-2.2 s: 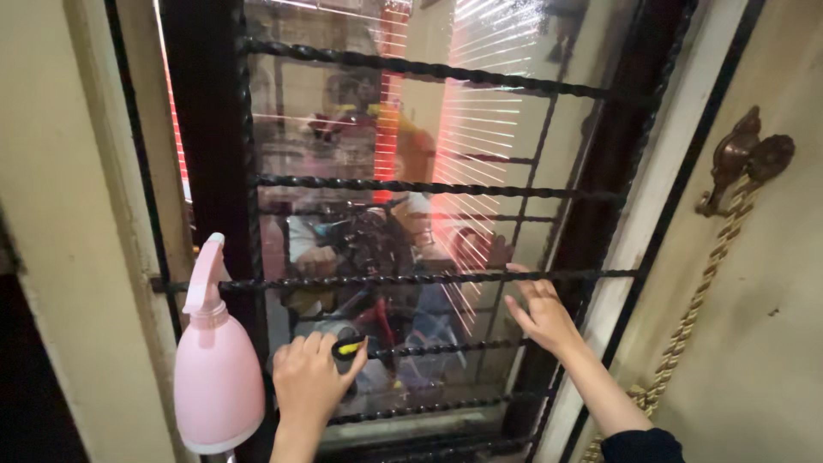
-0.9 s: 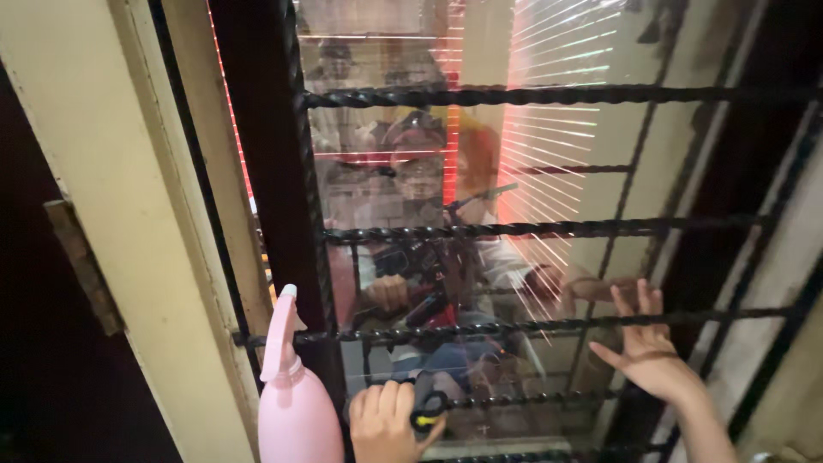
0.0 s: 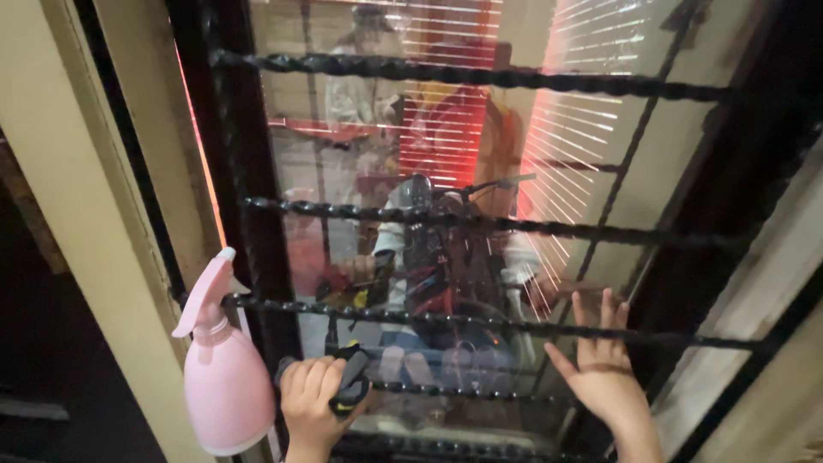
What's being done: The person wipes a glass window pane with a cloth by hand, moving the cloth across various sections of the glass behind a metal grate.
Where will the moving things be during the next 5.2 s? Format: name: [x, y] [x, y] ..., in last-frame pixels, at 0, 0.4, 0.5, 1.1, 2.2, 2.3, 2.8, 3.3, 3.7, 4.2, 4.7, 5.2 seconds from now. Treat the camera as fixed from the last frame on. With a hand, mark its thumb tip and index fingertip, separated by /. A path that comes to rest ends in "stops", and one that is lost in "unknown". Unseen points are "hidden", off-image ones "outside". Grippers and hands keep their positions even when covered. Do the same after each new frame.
dark gray and yellow cloth: [342, 381] [334, 382] [334, 382] [337, 379] [333, 381] [333, 380] [332, 378] [436, 277] [462, 287] [377, 172] [381, 155] [403, 189]
left hand: [366, 381]/[342, 360] [354, 405]/[333, 361] [351, 405]/[331, 361] [360, 399]/[335, 357] [359, 393]/[333, 359] [357, 389]/[332, 357] [353, 386]/[333, 359] [450, 290]/[472, 273] [474, 305]/[503, 298] [386, 187]/[376, 155] [397, 173]/[362, 146] [402, 196]/[390, 175]
right hand: [548, 351]/[579, 294] [543, 349]/[574, 293] [542, 349]/[573, 293] [547, 346]/[578, 291] [547, 345]/[572, 292] [547, 343]/[572, 292] [545, 341]/[567, 286] [536, 207]/[559, 167] [540, 215]/[566, 185] [542, 210]/[564, 174] [562, 199]/[582, 172] [540, 212]/[551, 185]

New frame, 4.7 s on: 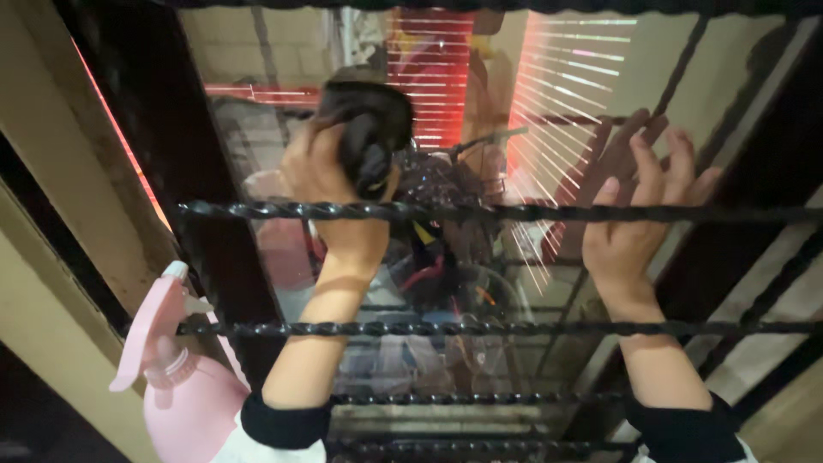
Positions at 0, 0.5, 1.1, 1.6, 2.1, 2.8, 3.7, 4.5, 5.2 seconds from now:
dark gray and yellow cloth: [366, 134] [399, 178] [413, 143] [274, 127] [513, 279] [254, 111] [491, 255] [255, 130] [495, 269]
left hand: [389, 157]/[339, 124] [399, 187]/[381, 162] [477, 201]/[418, 131] [328, 148]/[265, 96] [524, 310]/[559, 280] [293, 134]/[243, 97] [503, 276]/[535, 250] [291, 146]/[244, 111] [516, 281]/[545, 256]
right hand: [611, 177]/[639, 138] [579, 195]/[595, 159] [589, 190]/[611, 152] [570, 200]/[583, 163] [621, 189]/[647, 148] [596, 192]/[621, 152] [601, 192]/[614, 156] [587, 193]/[600, 157] [601, 193]/[619, 154]

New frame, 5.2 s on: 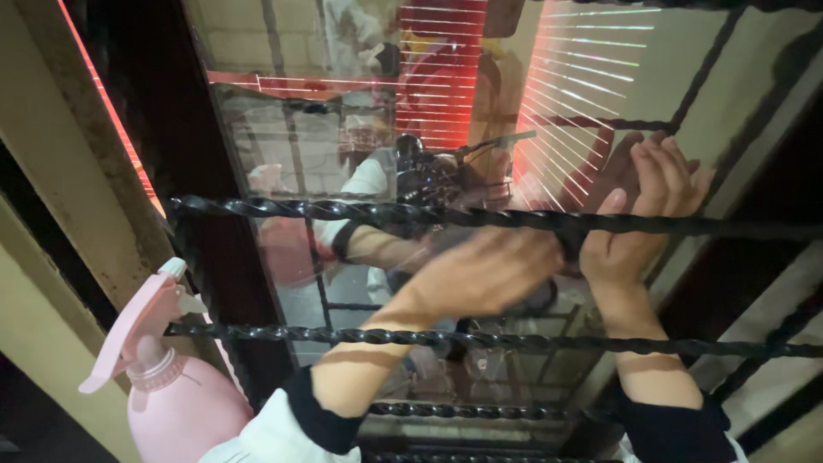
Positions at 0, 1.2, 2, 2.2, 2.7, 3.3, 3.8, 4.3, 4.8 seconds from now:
dark gray and yellow cloth: [502, 264] [491, 261] [365, 139] [498, 254] [367, 122] [515, 280] [438, 180] [330, 125] [516, 273]
left hand: [523, 277]/[555, 252] [512, 271]/[527, 243] [398, 183]/[377, 123] [511, 276]/[544, 249] [403, 168]/[379, 111] [533, 321]/[550, 296] [438, 221]/[456, 181] [369, 166]/[333, 125] [512, 303]/[553, 284]
right hand: [616, 188]/[637, 147] [611, 186]/[627, 150] [608, 186]/[618, 152] stops

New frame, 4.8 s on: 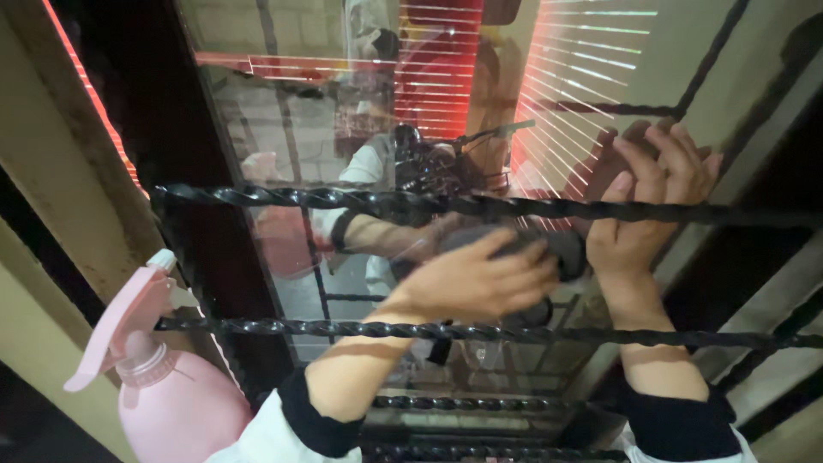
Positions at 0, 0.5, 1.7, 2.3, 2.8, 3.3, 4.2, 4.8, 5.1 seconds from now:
dark gray and yellow cloth: [514, 266] [266, 111] [493, 250] [504, 225] [487, 221] [532, 187] [514, 203] [697, 144] [492, 217]
left hand: [511, 298]/[553, 278] [304, 136]/[256, 93] [489, 269]/[528, 244] [473, 259]/[496, 240] [488, 277]/[471, 238] [471, 245]/[493, 238] [432, 209]/[417, 184] [436, 209]/[427, 174] [433, 207]/[430, 177]
right hand: [621, 174]/[619, 142] [551, 197]/[555, 168] [583, 188]/[575, 167] [496, 259]/[491, 230] [503, 243]/[487, 216] [513, 251]/[504, 219] [474, 262]/[473, 215] [624, 170]/[709, 141] [472, 277]/[455, 242]

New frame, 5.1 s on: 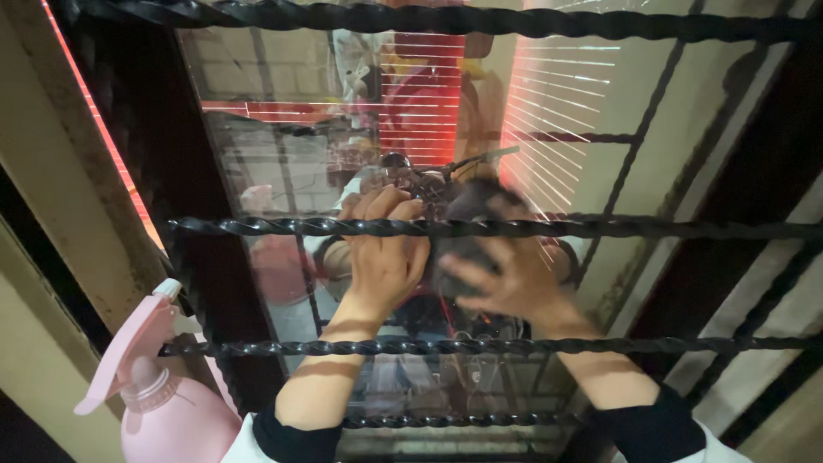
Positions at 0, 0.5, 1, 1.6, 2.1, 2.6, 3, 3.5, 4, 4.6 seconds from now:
dark gray and yellow cloth: [480, 238] [624, 174] [484, 227] [470, 248] [639, 180] [493, 224] [590, 185] [538, 201] [489, 239] [562, 200]
left hand: [424, 231]/[419, 204] [425, 231]/[421, 207] [422, 226]/[421, 205] [426, 233]/[427, 213] [428, 228]/[427, 208] [424, 226]/[422, 210] [420, 230]/[420, 213] [422, 221]/[419, 184] [433, 227]/[420, 177] [436, 223]/[419, 177]
right hand: [465, 296]/[446, 263] [557, 207]/[616, 176] [470, 283]/[469, 247] [460, 302]/[445, 272] [580, 213]/[635, 183] [481, 289]/[469, 252] [521, 223]/[575, 191] [497, 257]/[514, 220] [460, 295]/[460, 262] [501, 250]/[540, 211]

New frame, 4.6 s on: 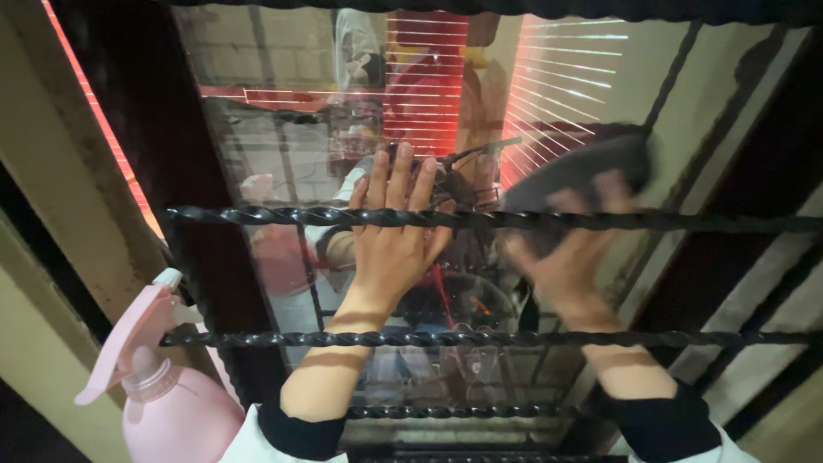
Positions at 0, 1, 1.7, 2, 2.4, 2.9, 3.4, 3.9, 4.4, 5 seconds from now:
dark gray and yellow cloth: [575, 186] [513, 213] [565, 192] [500, 220] [496, 222] [619, 174] [614, 177] [620, 180] [501, 224] [522, 214]
left hand: [446, 209]/[430, 161] [445, 220]/[436, 165] [448, 212]/[433, 163] [443, 215]/[432, 163] [441, 218]/[431, 167] [448, 222]/[432, 187] [437, 219]/[418, 199] [400, 194]/[376, 172] [426, 220]/[415, 192] [434, 222]/[426, 199]
right hand: [511, 237]/[553, 197] [482, 266]/[498, 237] [510, 238]/[562, 206] [479, 273]/[486, 235] [477, 276]/[482, 238] [556, 204]/[619, 182] [553, 205]/[614, 179] [559, 205]/[632, 177] [482, 269]/[538, 236] [480, 259]/[557, 178]

